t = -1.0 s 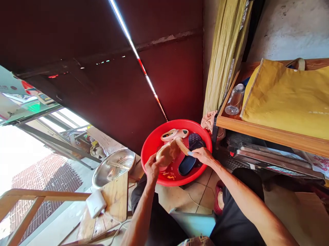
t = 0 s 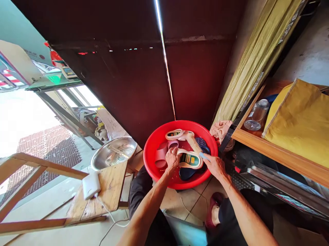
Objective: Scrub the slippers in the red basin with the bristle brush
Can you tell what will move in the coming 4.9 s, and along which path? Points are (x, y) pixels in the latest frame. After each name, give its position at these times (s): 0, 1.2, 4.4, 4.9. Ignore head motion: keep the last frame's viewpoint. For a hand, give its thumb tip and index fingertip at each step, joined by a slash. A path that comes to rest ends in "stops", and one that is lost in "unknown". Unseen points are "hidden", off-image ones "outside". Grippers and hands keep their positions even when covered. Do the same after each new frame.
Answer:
bristle brush with blue handle: (195, 145) (198, 143) (187, 151) (193, 150)
cream slipper with striped insole: (188, 159) (185, 150) (181, 131) (181, 131)
right hand: (204, 159)/(202, 153) (203, 156)/(203, 151) (191, 155)/(191, 158) (202, 159)/(200, 155)

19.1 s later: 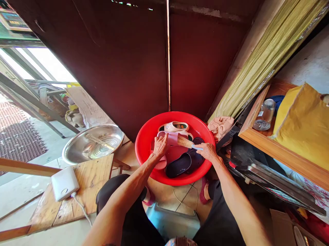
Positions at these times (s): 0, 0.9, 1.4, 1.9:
bristle brush with blue handle: (188, 143) (188, 144) (188, 148) (183, 150)
pink slide slipper: (172, 139) (173, 144) (169, 147) (169, 148)
right hand: (198, 151)/(194, 146) (194, 146)/(194, 143) (199, 150)/(199, 148) (192, 151)/(192, 152)

